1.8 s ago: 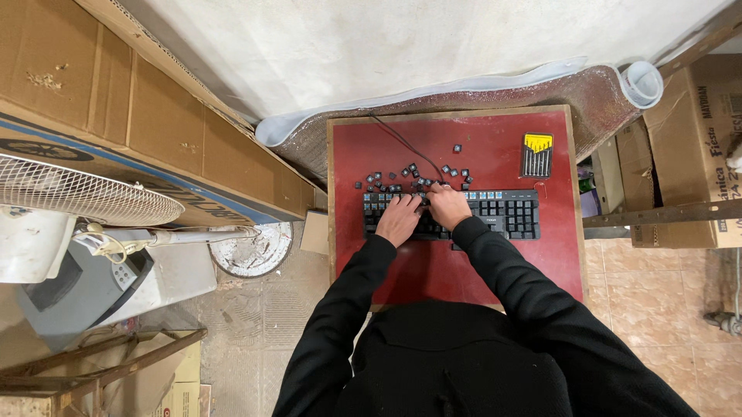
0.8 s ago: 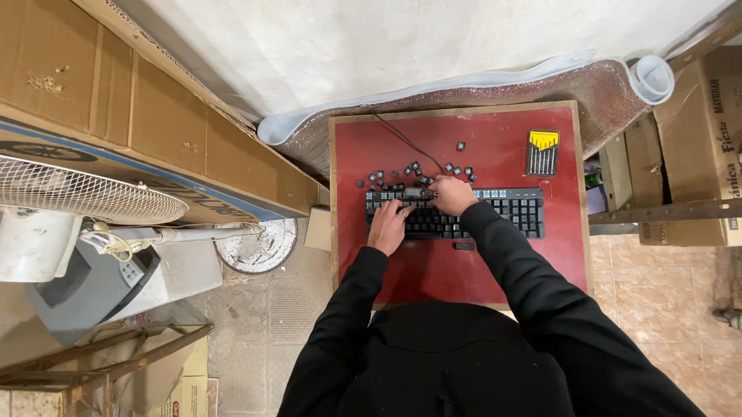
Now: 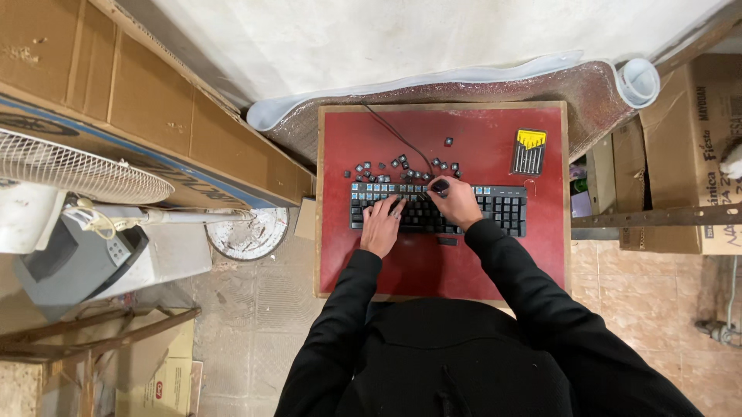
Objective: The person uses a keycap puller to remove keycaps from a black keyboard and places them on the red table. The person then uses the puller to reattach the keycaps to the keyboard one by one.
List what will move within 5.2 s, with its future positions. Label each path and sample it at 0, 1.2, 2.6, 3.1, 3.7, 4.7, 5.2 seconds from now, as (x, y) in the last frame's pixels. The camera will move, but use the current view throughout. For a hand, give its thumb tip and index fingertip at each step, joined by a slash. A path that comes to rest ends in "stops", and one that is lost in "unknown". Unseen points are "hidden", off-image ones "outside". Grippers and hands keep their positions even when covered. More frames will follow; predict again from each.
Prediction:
black-handled wire keycap puller: (438, 188) (425, 203) (453, 183) (449, 173) (446, 169) (432, 169) (430, 168)
black keycap: hidden hidden (419, 198) (418, 193) (419, 193) (412, 175) (407, 174)
left hand: (398, 215)/(405, 197) (417, 223)/(414, 197) (422, 207)/(418, 187) (418, 198)/(416, 185) (420, 198)/(411, 191) (413, 174)/(409, 170) (406, 172)/(401, 167)
right hand: (430, 190)/(429, 185) (422, 204)/(421, 202) (438, 185)/(438, 189) (437, 172)/(437, 176) (437, 170)/(436, 172) (422, 171)/(425, 167) (420, 173)/(426, 173)

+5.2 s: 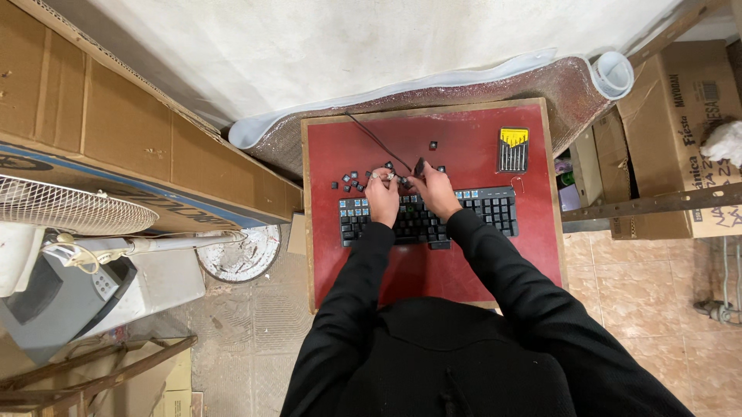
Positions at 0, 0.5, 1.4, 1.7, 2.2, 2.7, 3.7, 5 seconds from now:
black-handled wire keycap puller: (417, 171) (428, 163) (433, 161) (430, 160) (411, 192) (408, 203) stops
left hand: (394, 177)/(389, 172) (405, 180)/(400, 175) (397, 180)/(391, 177) (401, 186)/(396, 180) (404, 204)/(398, 199) (396, 217)/(398, 215) (404, 218)/(401, 216) (395, 211)/(399, 207)
right hand: (409, 177)/(415, 177) (410, 170)/(417, 170) (416, 164)/(419, 165) (419, 168)/(415, 170) (412, 202)/(418, 198) stops

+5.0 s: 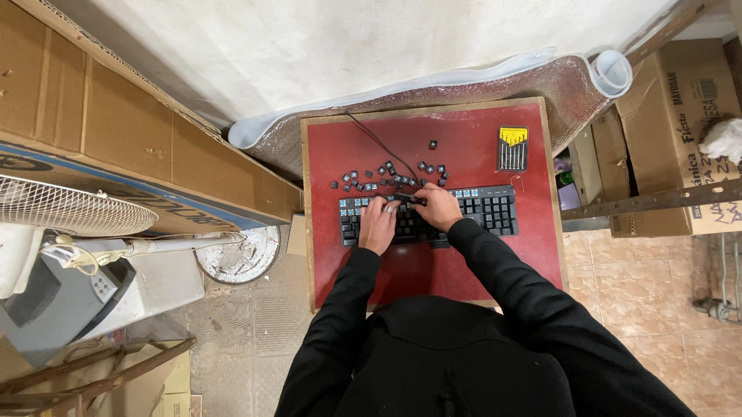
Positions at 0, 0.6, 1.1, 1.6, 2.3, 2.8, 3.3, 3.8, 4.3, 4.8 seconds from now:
black-handled wire keycap puller: (412, 199) (409, 202) (407, 202) (443, 167) (430, 195) (427, 198) (425, 199) (420, 211) (442, 178) (448, 171)
left hand: (396, 210)/(399, 206) (396, 215)/(400, 213) (398, 217)/(399, 217) (403, 213)/(409, 210) (400, 219)/(411, 203) (404, 221)/(414, 203) (421, 238)/(414, 205) (420, 244)/(413, 206) (411, 204)/(404, 180) (414, 195)/(411, 181)
right hand: (416, 206)/(415, 199) (416, 208)/(415, 202) (418, 206)/(416, 203) (444, 168)/(438, 169) (423, 198)/(430, 198) (420, 202)/(419, 199) (420, 203)/(421, 202) (424, 213)/(417, 208) (422, 180)/(424, 182) (434, 170)/(436, 175)

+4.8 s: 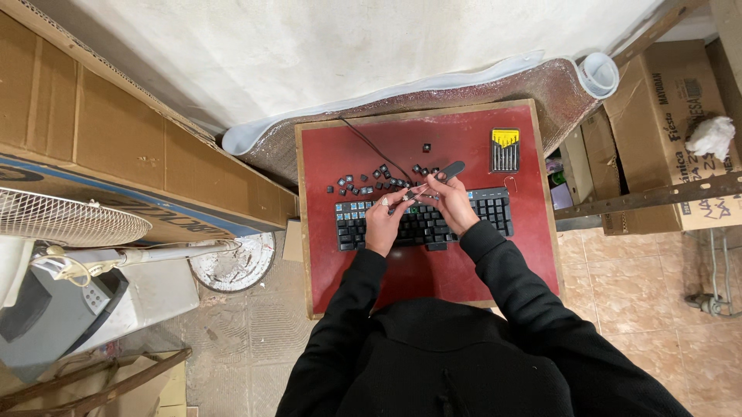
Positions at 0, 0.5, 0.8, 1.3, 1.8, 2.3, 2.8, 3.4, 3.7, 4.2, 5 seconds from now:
black-handled wire keycap puller: (442, 176) (437, 171) (436, 172) (429, 178) (417, 171) (404, 180) (401, 180) (390, 182) (428, 164) (404, 183) (412, 205)
black keycap: (409, 196) (406, 193) (405, 191) (400, 188) (403, 190) (403, 191) (400, 195) (391, 200) (356, 191) (389, 195) hidden
left hand: (408, 200)/(405, 186) (406, 198)/(401, 188) (403, 198)/(399, 186) (394, 191)/(398, 184) (405, 193)/(400, 182) (404, 198)/(402, 188) (397, 201)/(396, 200) (392, 203)/(388, 192) (366, 195)/(362, 185) (388, 198)/(386, 190) (396, 213)/(398, 210)
right hand: (428, 175)/(430, 180) (424, 169)/(424, 172) (424, 169)/(425, 174) (413, 176)/(413, 177) (412, 175)/(414, 182) (406, 189)/(404, 198) (401, 193)/(396, 200) (396, 194)/(388, 200) (415, 176)/(414, 176) (405, 191)/(408, 176) (413, 212)/(416, 203)

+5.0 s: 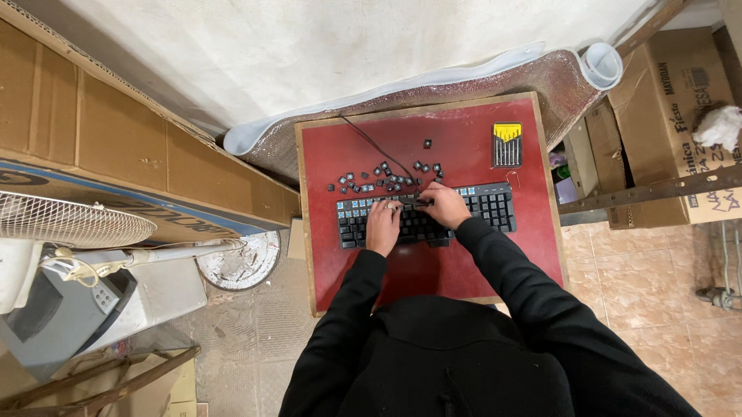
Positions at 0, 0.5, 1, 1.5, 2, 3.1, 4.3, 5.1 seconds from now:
black-handled wire keycap puller: (415, 202) (414, 203) (411, 201) (412, 201) (442, 190) (454, 190) (432, 206) (432, 200)
left hand: (398, 210)/(401, 207) (401, 218)/(406, 214) (404, 215)/(404, 216) (406, 217)/(405, 216) (409, 212)/(402, 219) (409, 205)/(405, 207) (409, 223)/(409, 206) (411, 221)/(411, 204)
right hand: (416, 208)/(419, 200) (420, 208)/(419, 203) (420, 206)/(419, 201) (420, 207)/(417, 200) (436, 197)/(436, 188) (443, 189)/(439, 187) (427, 206)/(424, 204) (424, 202)/(424, 196)

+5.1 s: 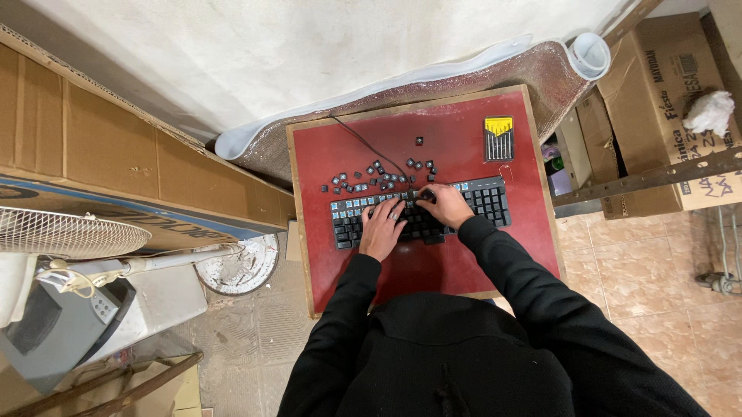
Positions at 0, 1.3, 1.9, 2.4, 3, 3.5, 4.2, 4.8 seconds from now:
black-handled wire keycap puller: (424, 197) (428, 176) (430, 174) (428, 168) (431, 167) (435, 176) (455, 176) (445, 194)
black keycap: hidden (405, 189) (405, 186) (407, 187) (401, 183) (408, 196) (364, 185) (373, 187)
left hand: (405, 219)/(404, 201) (405, 190)/(403, 179) (403, 189)/(405, 181) (406, 189)/(412, 184) (401, 188)/(399, 176) (407, 199)/(406, 186) (366, 188)/(362, 180) (377, 190)/(374, 181)
right hand: (416, 199)/(417, 193) (404, 184)/(409, 180) (406, 182)/(408, 181) (407, 177)/(411, 181) (414, 166)/(407, 173) (420, 172)/(414, 182) (438, 177)/(433, 184) (434, 196)/(433, 191)

